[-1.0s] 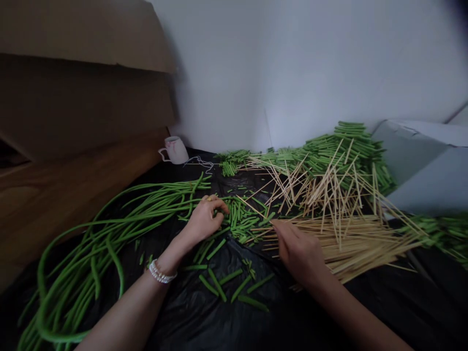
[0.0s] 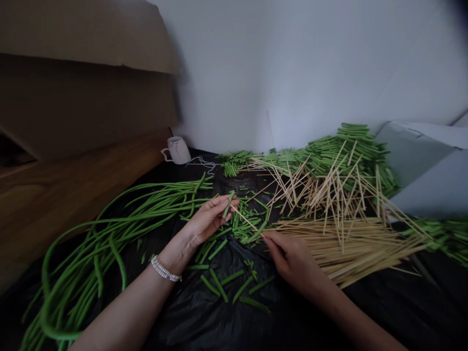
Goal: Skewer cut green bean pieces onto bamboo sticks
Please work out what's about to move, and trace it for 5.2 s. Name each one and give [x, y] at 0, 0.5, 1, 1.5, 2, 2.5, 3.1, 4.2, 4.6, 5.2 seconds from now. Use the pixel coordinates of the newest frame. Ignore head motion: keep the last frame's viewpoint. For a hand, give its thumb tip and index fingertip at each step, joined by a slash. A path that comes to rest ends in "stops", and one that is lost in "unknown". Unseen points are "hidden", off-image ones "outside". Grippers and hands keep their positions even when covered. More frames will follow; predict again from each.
bamboo skewer with green bean pieces: [252, 225] [252, 225] [253, 225] [253, 224] [252, 226] [253, 226] [252, 224] [260, 215] [259, 216] [257, 219]
cut green bean piece: [228, 205] [230, 206] [232, 203] [234, 201] [235, 202] [236, 205] [255, 224] [264, 215] [263, 217] [259, 221]
cut green bean piece: hidden hidden hidden hidden hidden hidden hidden hidden [232, 216] [233, 201]
left hand: [230, 202]/[234, 197] [231, 204]/[234, 198] [233, 207]/[235, 199] [233, 207]/[233, 204] [233, 211]/[233, 208] [235, 212]/[235, 209] [260, 242]/[259, 240] [234, 220]/[238, 213] [235, 221]/[235, 214] [230, 202]/[234, 201]
right hand: [267, 241]/[260, 245] [268, 241]/[263, 250] [268, 239]/[261, 246] [269, 239]/[261, 244] [267, 242]/[262, 251] [268, 242]/[261, 249] [267, 240]/[255, 234] [274, 234]/[265, 229] [273, 234]/[264, 229] [271, 237]/[261, 232]

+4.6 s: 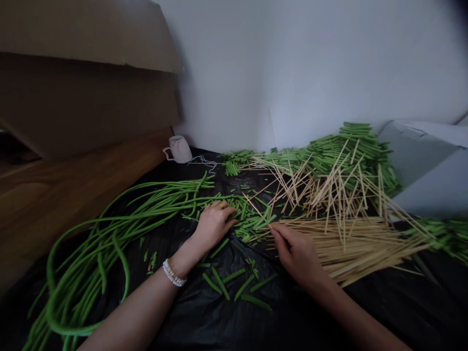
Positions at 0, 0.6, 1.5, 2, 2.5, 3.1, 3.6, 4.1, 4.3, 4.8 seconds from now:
bamboo skewer with green bean pieces: [261, 214] [259, 218] [255, 222] [256, 223] [256, 223] [254, 224] [255, 225] [255, 224] [253, 223] [250, 223]
cut green bean piece: [265, 215] [261, 220] [257, 225] [258, 225] [258, 225] [257, 227] [257, 227] [257, 227] [256, 227] hidden
cut green bean piece: [233, 214] [234, 199] [235, 197] [236, 198] [237, 200] [236, 202] [238, 202] [238, 202] [254, 220] [252, 222]
left hand: [237, 220]/[237, 212] [231, 201]/[235, 200] [234, 203]/[234, 198] [234, 204]/[235, 199] [235, 205]/[235, 201] [236, 207]/[235, 207] [239, 208]/[238, 209] [238, 207]/[237, 206] [250, 220]/[249, 221] [264, 238]/[263, 233]
right hand: [275, 233]/[266, 228] [272, 235]/[263, 230] [270, 238]/[259, 235] [270, 239]/[260, 237] [270, 239]/[261, 240] [270, 241]/[262, 244] [270, 239]/[261, 244] [270, 240]/[262, 245] [268, 238]/[259, 243] [265, 241]/[255, 241]

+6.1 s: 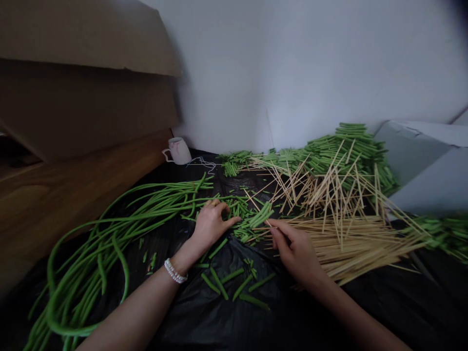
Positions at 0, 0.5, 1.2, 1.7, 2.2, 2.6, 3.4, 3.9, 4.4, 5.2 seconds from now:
bamboo skewer with green bean pieces: [260, 212] [259, 214] [254, 218] [250, 223] [251, 223] [251, 223] [251, 223] [248, 223] [246, 227] [244, 229]
cut green bean piece: [260, 213] [260, 215] [255, 218] [251, 223] [251, 224] [251, 224] [251, 224] hidden hidden hidden
cut green bean piece: hidden [229, 208] [229, 200] [232, 200] [233, 201] [234, 202] [239, 208] [249, 223] [248, 222] hidden
left hand: [239, 218]/[229, 215] [225, 214]/[235, 205] [230, 200]/[232, 202] [231, 201]/[234, 202] [232, 202]/[235, 202] [233, 205]/[235, 202] [241, 212]/[240, 213] [259, 241]/[256, 228] [258, 240]/[256, 240] [253, 230]/[246, 231]
right hand: [273, 229]/[265, 223] [272, 230]/[263, 227] [268, 235]/[259, 230] [265, 238]/[255, 234] [266, 238]/[255, 234] [265, 238]/[255, 236] [265, 240]/[253, 234] [263, 241]/[251, 235] [261, 242]/[249, 240] [261, 246]/[247, 241]

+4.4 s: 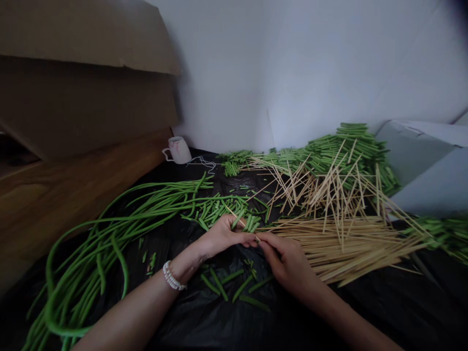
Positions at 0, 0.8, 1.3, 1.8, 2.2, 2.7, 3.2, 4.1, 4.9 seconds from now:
bamboo skewer with green bean pieces: [246, 227] [244, 229] [240, 236] [240, 236] [241, 234] [239, 236] [239, 238] [249, 223] [265, 213]
left hand: [258, 240]/[256, 241] [253, 230]/[246, 231] [252, 244]/[246, 239] [250, 248]/[243, 240] [252, 247]/[245, 237] [252, 249]/[244, 238] [249, 252]/[245, 243] [246, 218]/[242, 231] [241, 221]/[242, 221]
right hand: [262, 243]/[249, 240] [261, 246]/[247, 241] [258, 251]/[244, 248] [257, 252]/[245, 252] [259, 249]/[249, 253] [258, 252]/[247, 256] [256, 253]/[246, 260] [266, 242]/[255, 240] [273, 225]/[270, 227]

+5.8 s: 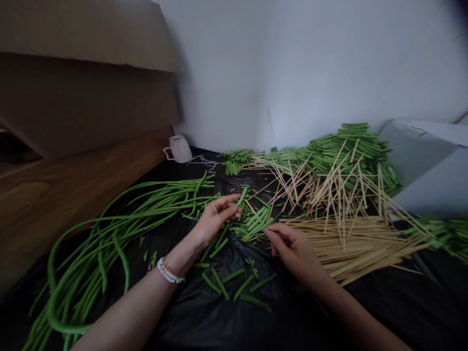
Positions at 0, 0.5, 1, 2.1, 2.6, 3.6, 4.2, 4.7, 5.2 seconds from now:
cut green bean piece: [241, 199] [242, 203] [241, 204] [241, 208] [249, 211] [251, 212] [247, 214] stops
left hand: [240, 207]/[241, 199] [240, 206]/[242, 205] [240, 207]/[242, 205] [240, 209]/[242, 211] [250, 219]/[250, 219] [238, 210]/[237, 201] [238, 205]/[241, 205] stops
right hand: [266, 231]/[262, 236] [265, 235]/[262, 245] [264, 236]/[261, 244] [264, 239]/[261, 247] [263, 237]/[260, 245] [265, 232]/[262, 241] [262, 237]/[262, 248] stops

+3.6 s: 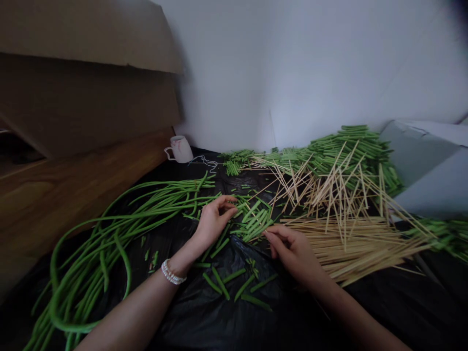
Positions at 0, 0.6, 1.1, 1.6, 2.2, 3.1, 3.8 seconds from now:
bamboo skewer with green bean pieces: [257, 221] [253, 224] [253, 224] [253, 224] [253, 226] [252, 225] [245, 237]
cut green bean piece: [235, 205] [240, 204] [241, 204] [241, 205] [243, 209] [244, 215] [236, 222]
left hand: [239, 210]/[238, 201] [239, 206]/[242, 205] [241, 207]/[243, 206] [241, 208]/[242, 205] [242, 213]/[242, 213] [255, 228]/[252, 226] [254, 226]/[248, 233]
right hand: [266, 232]/[262, 241] [263, 237]/[262, 248] [263, 237]/[262, 248] [263, 237]/[262, 249] [263, 239]/[262, 248] [264, 239]/[257, 242] [257, 251]/[247, 252]

